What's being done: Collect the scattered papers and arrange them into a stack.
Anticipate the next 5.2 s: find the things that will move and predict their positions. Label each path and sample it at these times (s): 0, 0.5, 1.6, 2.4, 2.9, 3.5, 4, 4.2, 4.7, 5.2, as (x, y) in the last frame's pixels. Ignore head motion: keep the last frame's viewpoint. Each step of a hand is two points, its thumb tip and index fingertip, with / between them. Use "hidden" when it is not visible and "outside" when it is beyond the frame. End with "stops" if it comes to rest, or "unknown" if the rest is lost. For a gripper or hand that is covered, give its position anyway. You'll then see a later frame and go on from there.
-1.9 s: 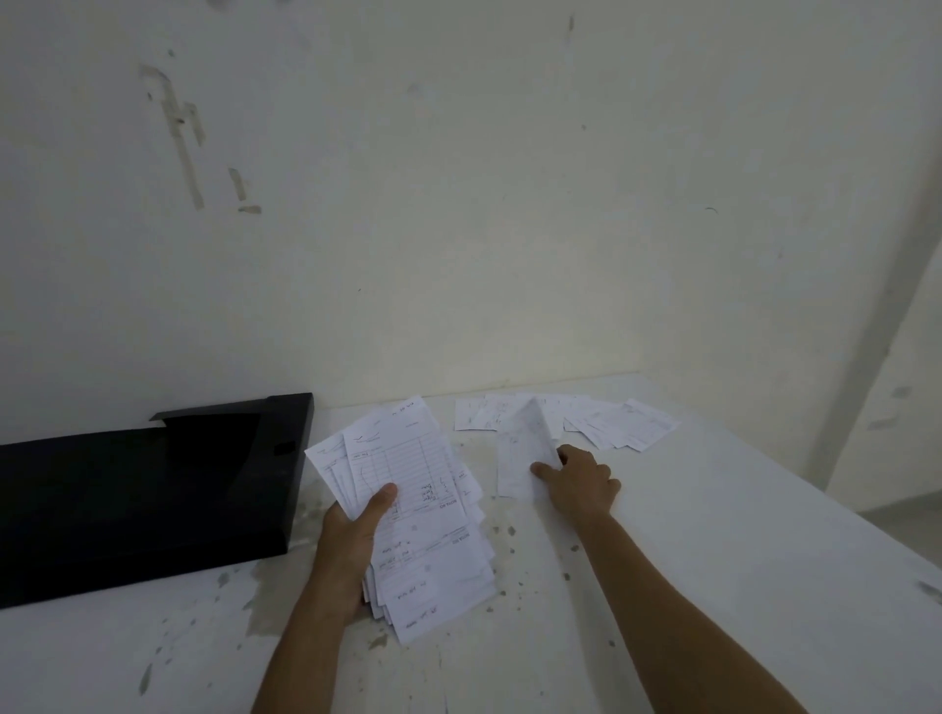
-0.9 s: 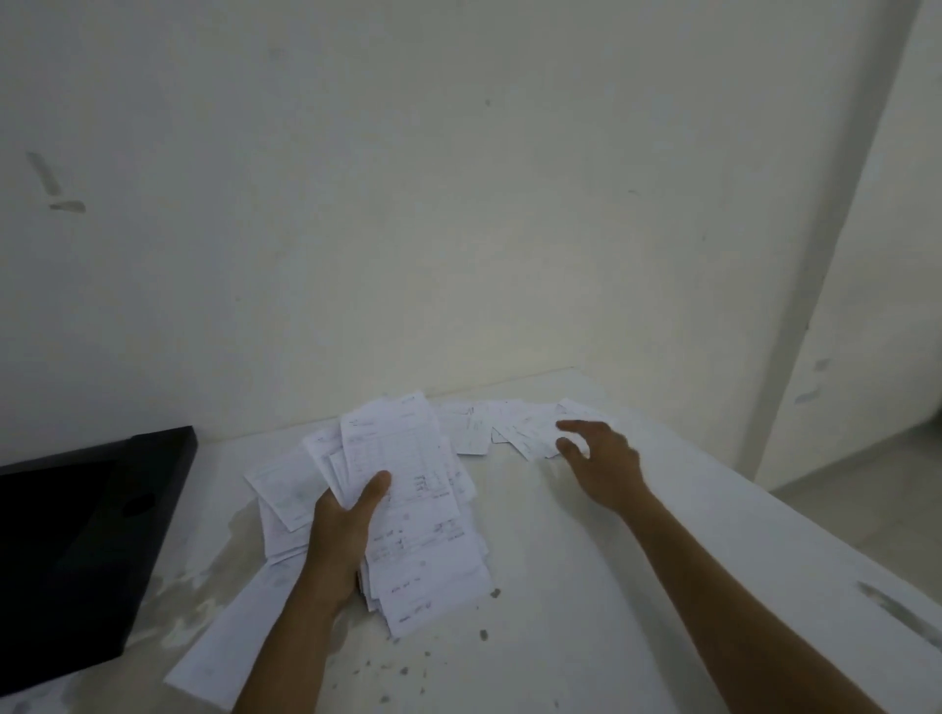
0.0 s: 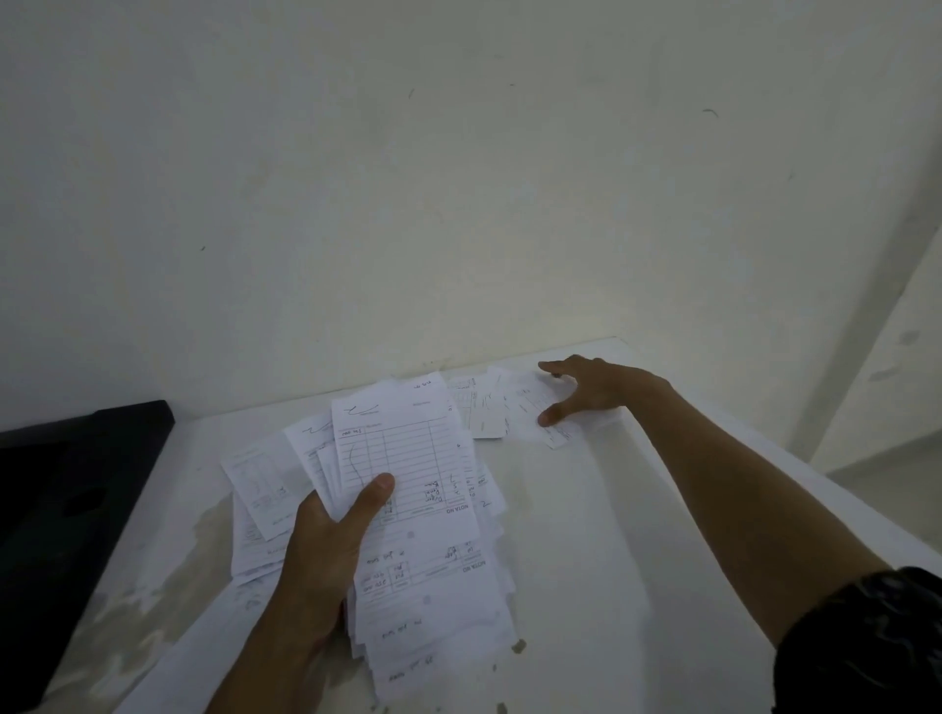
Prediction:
thick stack of white receipts: (417, 530) (414, 530) (439, 548) (429, 666) (524, 611) (514, 587) (513, 595) (515, 596) (513, 597) (496, 613)
white paper receipt: (191, 662) (191, 662) (191, 662) (191, 662) (302, 641) (305, 554) (337, 544) (335, 545) (326, 547) (317, 593)
small pile of white receipts: (265, 504) (265, 504) (265, 504) (265, 504) (265, 504) (265, 504) (309, 450) (316, 437) (312, 436) (297, 440)
left hand: (388, 479)/(383, 457) (388, 479)/(383, 459) (405, 492)/(415, 458) (390, 559)/(389, 515) (275, 665)/(233, 594) (261, 526)/(230, 510) (320, 498)/(277, 467) (326, 499)/(264, 441) (300, 476)/(272, 434) (279, 501)/(271, 477)
right hand: (537, 422)/(541, 366) (543, 408)/(561, 389) (554, 487)/(531, 481) (418, 599)/(431, 512) (532, 570)/(545, 534) (525, 542)/(539, 505) (529, 545)/(543, 510) (531, 545)/(546, 517) (529, 548)/(540, 515) (509, 563)/(506, 521)

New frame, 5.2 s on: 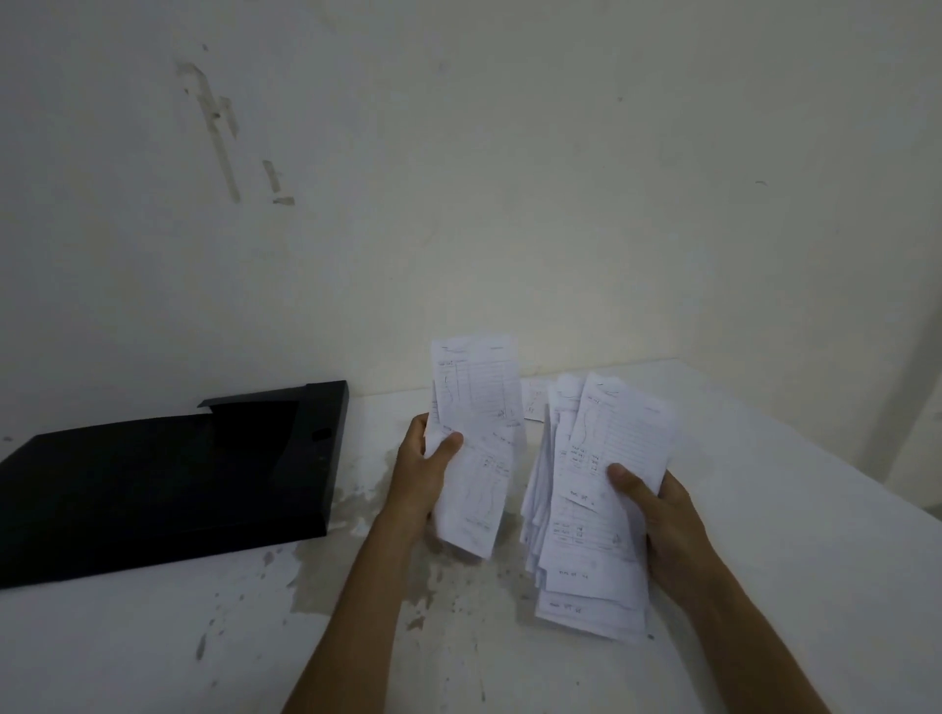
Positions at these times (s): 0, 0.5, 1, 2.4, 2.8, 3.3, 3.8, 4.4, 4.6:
thick stack of white receipts: (601, 504) (550, 490) (550, 503) (436, 472) stops
fanned bunch of white receipts: (536, 397) (536, 397) (536, 397) (536, 397) (533, 399) (549, 413) (555, 427) (555, 424) (554, 416)
left hand: (462, 432)/(452, 420) (476, 430)/(469, 408) (476, 441)/(484, 421) (424, 444)/(415, 433) (423, 448)/(417, 431) (423, 445)/(383, 412) (421, 444)/(392, 420) stops
right hand: (612, 469)/(606, 454) (564, 453)/(565, 436) (568, 469)/(570, 450) (553, 403)/(562, 386) (532, 407)/(550, 376) (549, 418)/(560, 394) (548, 431)/(562, 402) (543, 427)/(564, 409) (552, 412)/(564, 410)

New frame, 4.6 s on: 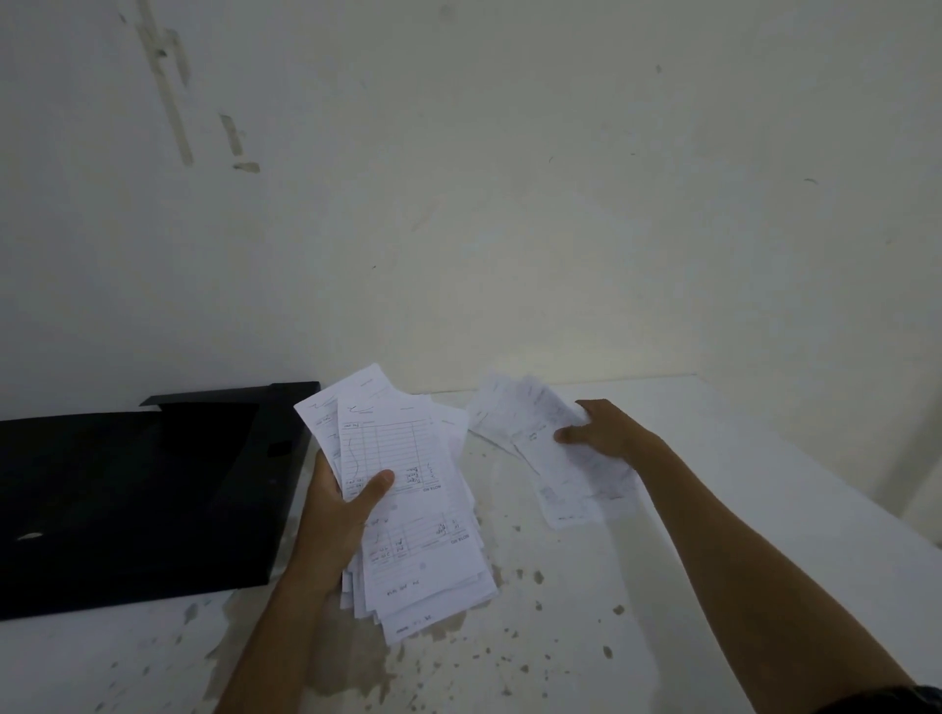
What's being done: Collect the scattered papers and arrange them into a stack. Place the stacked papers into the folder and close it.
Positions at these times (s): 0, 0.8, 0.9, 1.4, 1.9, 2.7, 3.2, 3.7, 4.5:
thick stack of white receipts: (406, 509) (415, 573) (423, 580) (433, 604) (458, 607) (467, 606) (473, 603) (469, 586) (488, 630)
fanned bunch of white receipts: (556, 446) (549, 505) (542, 511) hidden hidden hidden hidden hidden hidden
left hand: (392, 474)/(361, 440) (402, 521)/(400, 474) (403, 536)/(406, 484) (412, 537)/(392, 486) (437, 556)/(423, 509) (456, 602)/(412, 524) (457, 610)/(412, 529) (443, 563)/(419, 500) (436, 612)/(392, 483)
right hand: (553, 434)/(567, 432) (570, 508)/(571, 480) (555, 516)/(558, 487) (536, 526)/(488, 494) (492, 596)/(504, 514) (493, 611)/(523, 522) (489, 612)/(527, 534) (510, 569)/(517, 505) (552, 600)/(582, 618)

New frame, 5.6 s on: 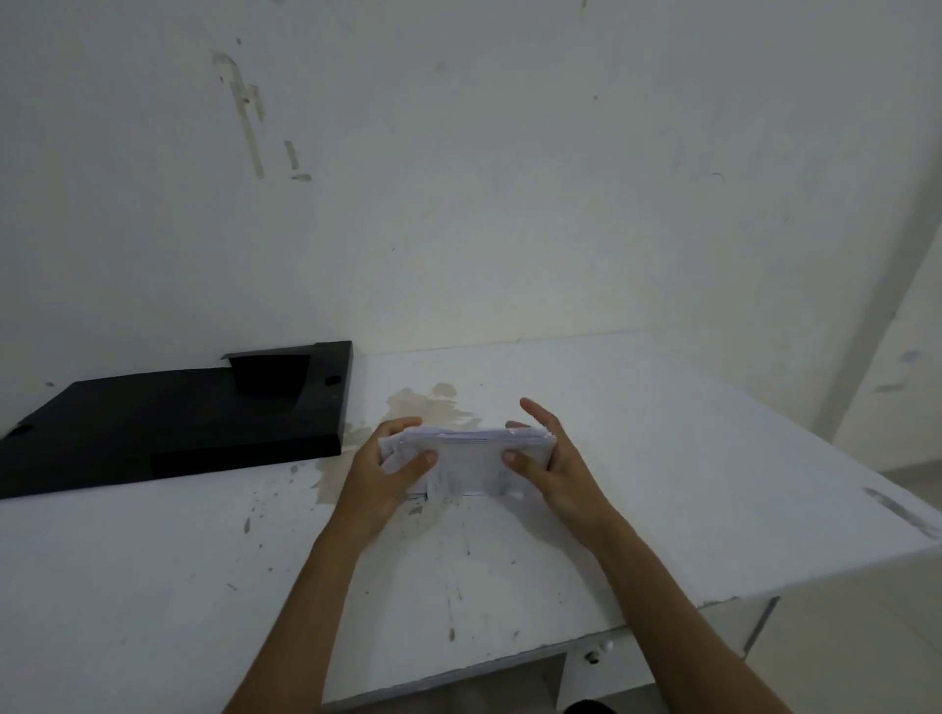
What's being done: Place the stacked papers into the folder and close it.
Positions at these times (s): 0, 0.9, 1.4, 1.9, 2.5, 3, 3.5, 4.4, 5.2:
thick stack of white receipts: (468, 459) (473, 436) (474, 456) (469, 465) (466, 468) (476, 404) (474, 430) (477, 441) (483, 440)
left hand: (437, 450)/(422, 425) (429, 422)/(403, 384) (455, 441)/(425, 396) (456, 440)/(428, 400) (455, 436)/(438, 410) (455, 409)/(439, 384) (466, 422)/(456, 402) (467, 407)/(466, 396) (474, 418)/(468, 374)
right hand: (507, 452)/(516, 405) (510, 426)/(524, 398) (509, 418)/(545, 358) (478, 459)/(482, 407) (478, 452)/(477, 415) (490, 403)/(490, 381) (482, 384)/(504, 325) (493, 395)/(495, 347) (489, 434)/(491, 410)

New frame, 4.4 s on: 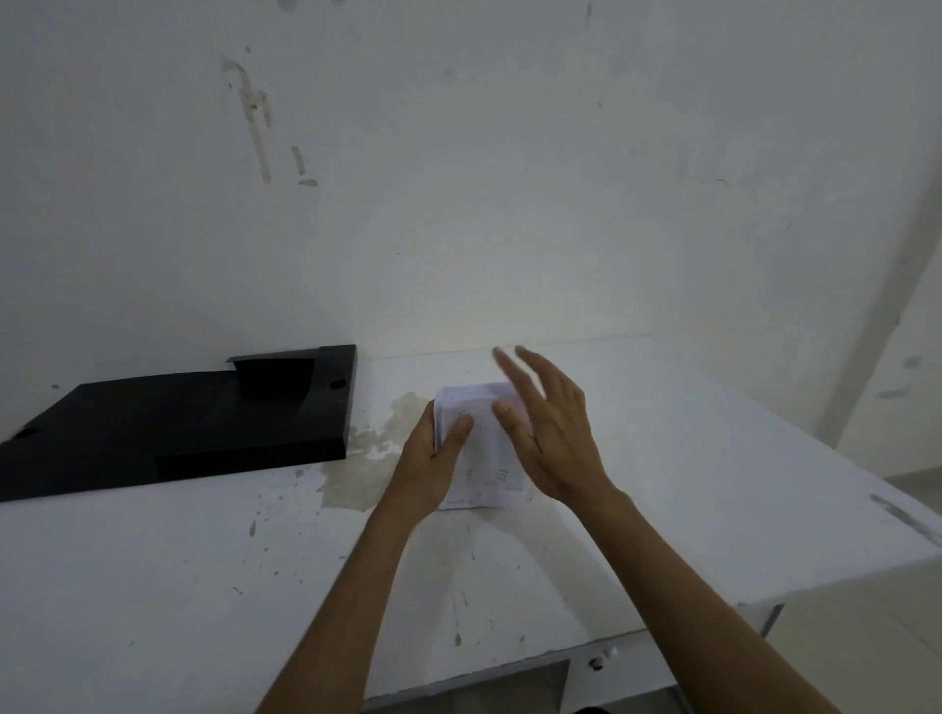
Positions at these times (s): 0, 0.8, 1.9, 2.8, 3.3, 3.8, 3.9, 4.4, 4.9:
thick stack of white receipts: (483, 446) (488, 445) (272, 364) (289, 399) stops
black box folder: (268, 409) (268, 409) (268, 409) (268, 409) (268, 409) (268, 409) (268, 409) (234, 397) (272, 411)
left hand: (472, 412)/(471, 401) (479, 423)/(473, 379) (242, 363)/(243, 354) (278, 385)/(285, 406) (215, 393)/(226, 394) (39, 469)/outside (38, 467)/outside outside (194, 341)/(201, 325)
right hand: (499, 400)/(501, 352) (494, 438)/(495, 415) (300, 356)/(304, 345) (322, 390)/(347, 372) (299, 399)/(327, 370) (189, 438)/(230, 414) (187, 438)/(231, 413) (190, 441)/(237, 408) (322, 383)/(342, 378)

